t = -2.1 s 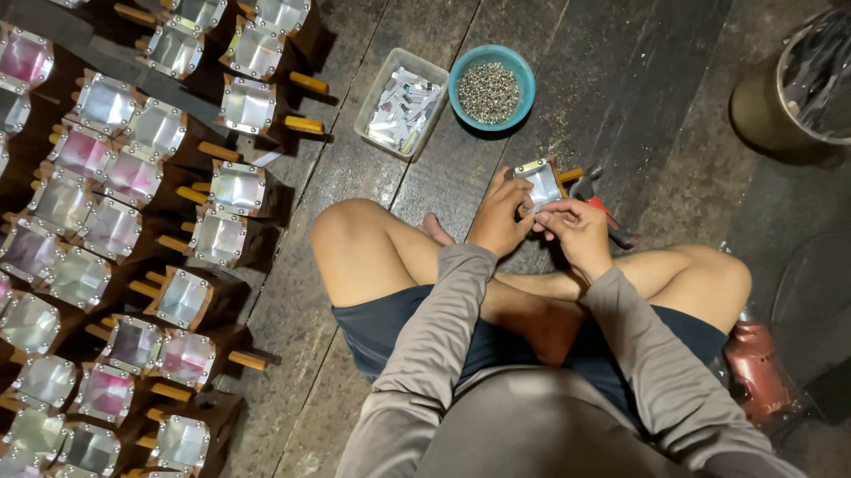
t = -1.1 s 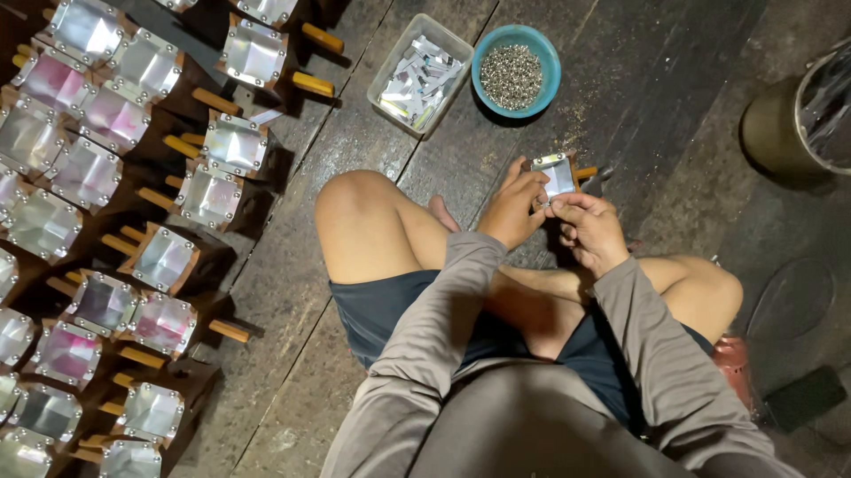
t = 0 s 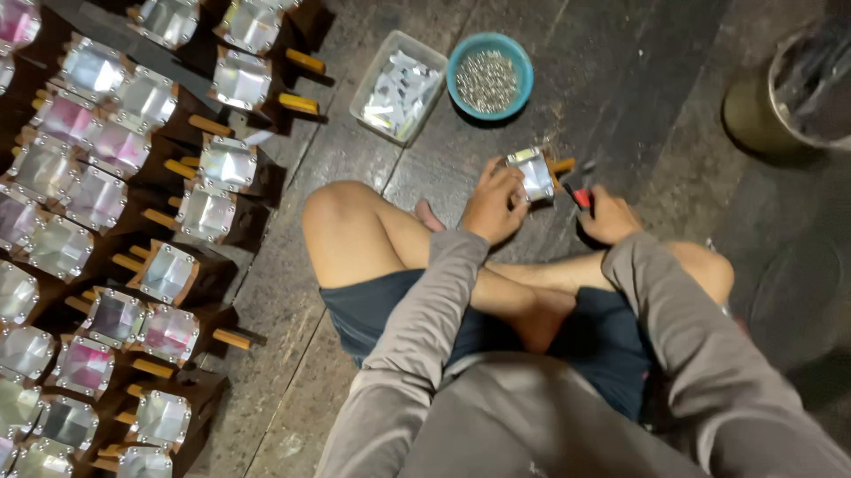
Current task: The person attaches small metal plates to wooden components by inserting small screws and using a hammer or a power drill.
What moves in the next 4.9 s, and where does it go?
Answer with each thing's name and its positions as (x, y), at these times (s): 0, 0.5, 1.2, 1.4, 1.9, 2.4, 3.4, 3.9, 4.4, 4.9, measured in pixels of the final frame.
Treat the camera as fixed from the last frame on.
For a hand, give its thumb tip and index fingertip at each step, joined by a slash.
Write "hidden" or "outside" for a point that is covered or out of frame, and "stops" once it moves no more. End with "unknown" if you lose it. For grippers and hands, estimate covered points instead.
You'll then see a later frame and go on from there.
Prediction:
wooden block with metal top and peg: (532, 175) (532, 174) (530, 173) (530, 172) (532, 172) (525, 186) (523, 195) (534, 192) (541, 193) (541, 189)
red and black claw hammer: (582, 198) (622, 227) (581, 223) (580, 220) (605, 188) (598, 198) stops
small metal strip: hidden hidden hidden hidden hidden hidden (478, 66) (570, 211) (537, 214) (542, 211)
left hand: (526, 204)/(519, 196) (527, 205)/(519, 195) (524, 205)/(517, 196) (525, 205)/(518, 195) (544, 214)/(526, 181) (513, 196)/(497, 152) (519, 177)/(511, 169) (528, 224)/(527, 194) (540, 228)/(536, 212) (538, 223)/(535, 212)
right hand: (583, 213)/(591, 199) (605, 230)/(589, 240) (577, 236)/(564, 261) (581, 230)/(574, 251) (605, 199)/(612, 179) (523, 97)/(525, 81) (472, 74)/(472, 57) (579, 209)/(587, 193) (549, 207)/(554, 204) (552, 217)/(551, 209)

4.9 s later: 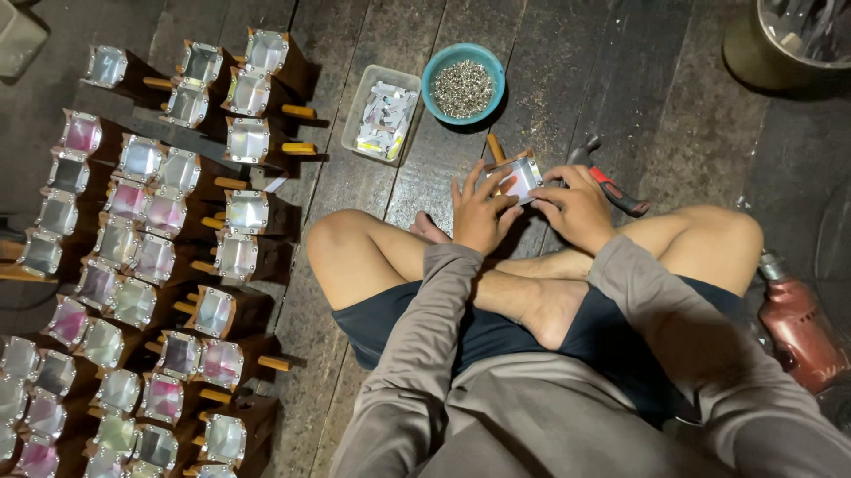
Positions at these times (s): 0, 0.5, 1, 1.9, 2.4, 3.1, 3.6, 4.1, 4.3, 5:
red power drill: (800, 332) (800, 332) (800, 332) (800, 332) (798, 316) (677, 217) (621, 210) (613, 209) (602, 206) (574, 197)
right hand: (537, 203)/(533, 195) (536, 209)/(536, 203) (536, 208)/(539, 203) (819, 315)/outside (804, 348)/(790, 338) (686, 266)/(710, 219) (633, 250)/(658, 190) (626, 247)/(651, 179) (615, 247)/(635, 173) (599, 238)/(591, 160)

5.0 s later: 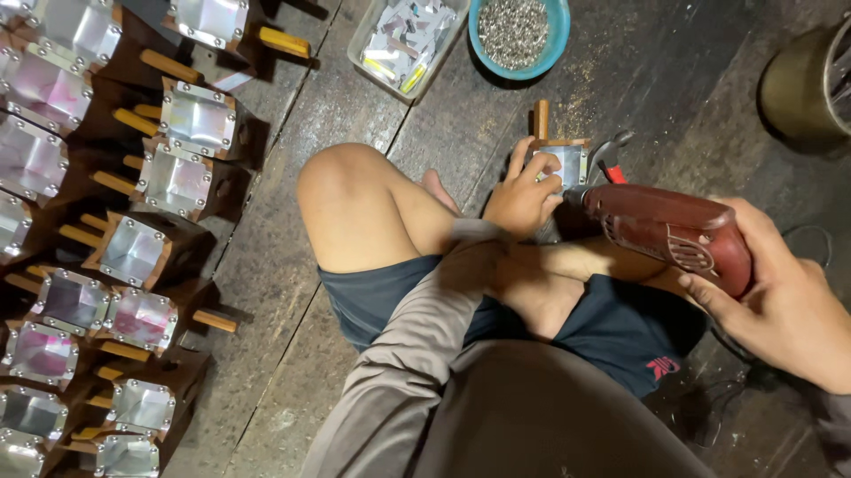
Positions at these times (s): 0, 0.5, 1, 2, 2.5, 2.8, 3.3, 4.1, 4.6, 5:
red power drill: (668, 232) (732, 255) (688, 253) (671, 248) (643, 232) (682, 246) outside (762, 284) (806, 287) (806, 287)
left hand: (557, 198)/(552, 196) (557, 198)/(549, 193) (547, 195)/(547, 194) (537, 194)/(542, 194) (546, 193)/(542, 196) (542, 194)/(545, 193) (567, 198)/(556, 192) (568, 197)/(557, 190) (565, 195)/(560, 184) (563, 191)/(557, 184)
right hand: (689, 288)/(712, 202) (733, 299)/(790, 226) (697, 293)/(737, 226) (689, 286)/(715, 207) (674, 276)/(684, 189) (692, 293)/(723, 205) (831, 340)/(801, 310) (742, 305)/(738, 313) (579, 51)/(585, 31) (521, 44)/(518, 47)

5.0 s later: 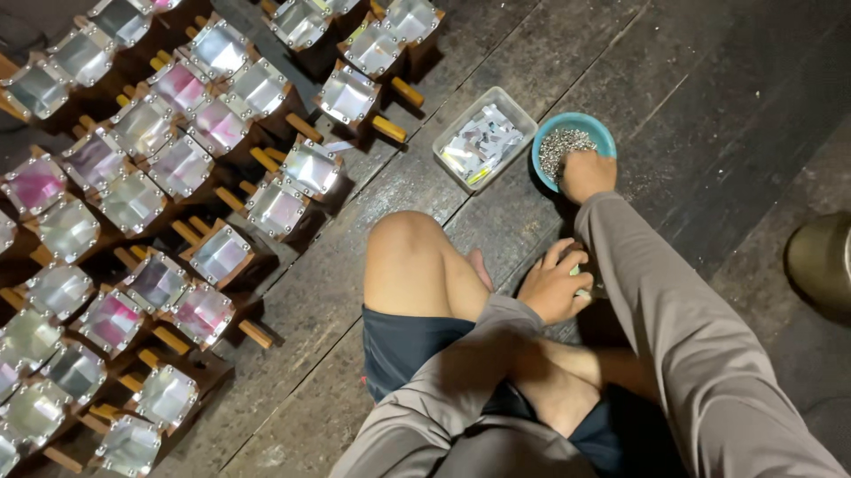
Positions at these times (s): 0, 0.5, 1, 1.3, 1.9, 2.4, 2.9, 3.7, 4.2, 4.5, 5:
red and black claw hammer: (639, 293) (639, 293) (639, 293) (639, 293) (639, 293) (639, 293) (639, 293) (639, 293) (645, 293) (685, 325) (636, 325)
right hand: (569, 173)/(565, 174) (562, 165)/(563, 165) (561, 160)/(553, 152) (561, 152)/(555, 149) (654, 234)/(664, 226) (618, 306)/(616, 304) (604, 300)/(602, 303) (635, 306)/(647, 289) (644, 300)/(650, 290) (689, 336)/(676, 321) (634, 341)/(633, 327)

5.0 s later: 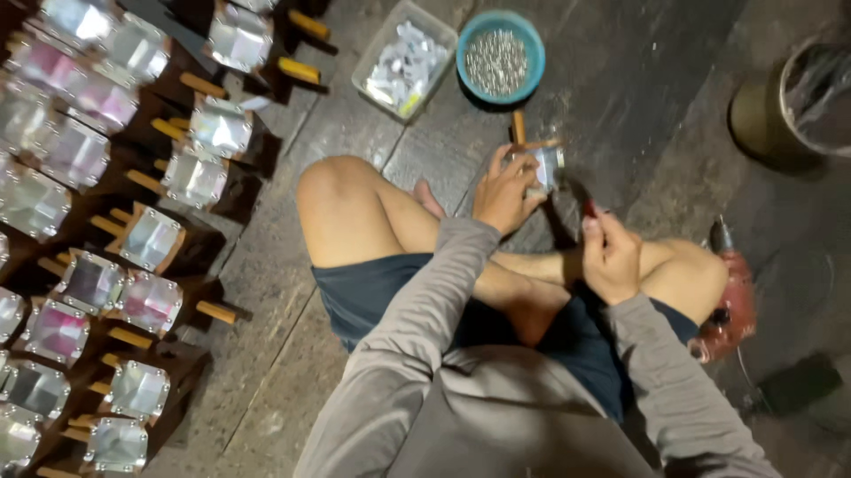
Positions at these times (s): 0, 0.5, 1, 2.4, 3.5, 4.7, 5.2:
red and black claw hammer: (588, 208) (577, 216) (590, 230) hidden hidden (638, 224) (571, 217)
right hand: (588, 224)/(586, 212) (586, 230)/(579, 222) (592, 229)/(582, 237) (501, 65)/(500, 59) (541, 192)/(545, 184) (612, 227)/(627, 224) (566, 228)/(567, 238)

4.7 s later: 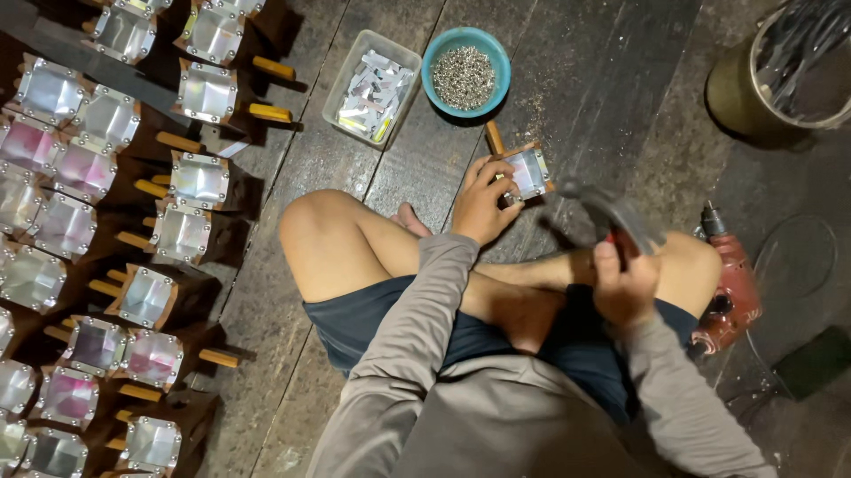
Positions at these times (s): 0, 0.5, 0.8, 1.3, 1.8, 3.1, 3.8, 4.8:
wooden block with metal top and peg: (527, 173) (525, 172) (526, 172) (526, 174) (523, 195) hidden (512, 169) (514, 168)
red and black claw hammer: (616, 232) (550, 229) (557, 230) (557, 231) (594, 190) hidden (599, 188) (599, 188)
small metal strip: hidden hidden hidden hidden hidden (374, 93) (519, 191) (514, 188)
left hand: (520, 207)/(511, 195) (516, 206)/(510, 195) (515, 206)/(510, 194) (515, 207)/(512, 177) (511, 196)/(503, 168) (519, 200)/(502, 175) (516, 206)/(513, 182) (513, 195)/(514, 188)
right hand: (595, 233)/(610, 228) (550, 238)/(553, 246) (556, 240)/(559, 229) (555, 237)/(558, 225) (594, 204)/(600, 178) (373, 87)/(373, 80) (535, 193)/(532, 188) (522, 195)/(521, 187)

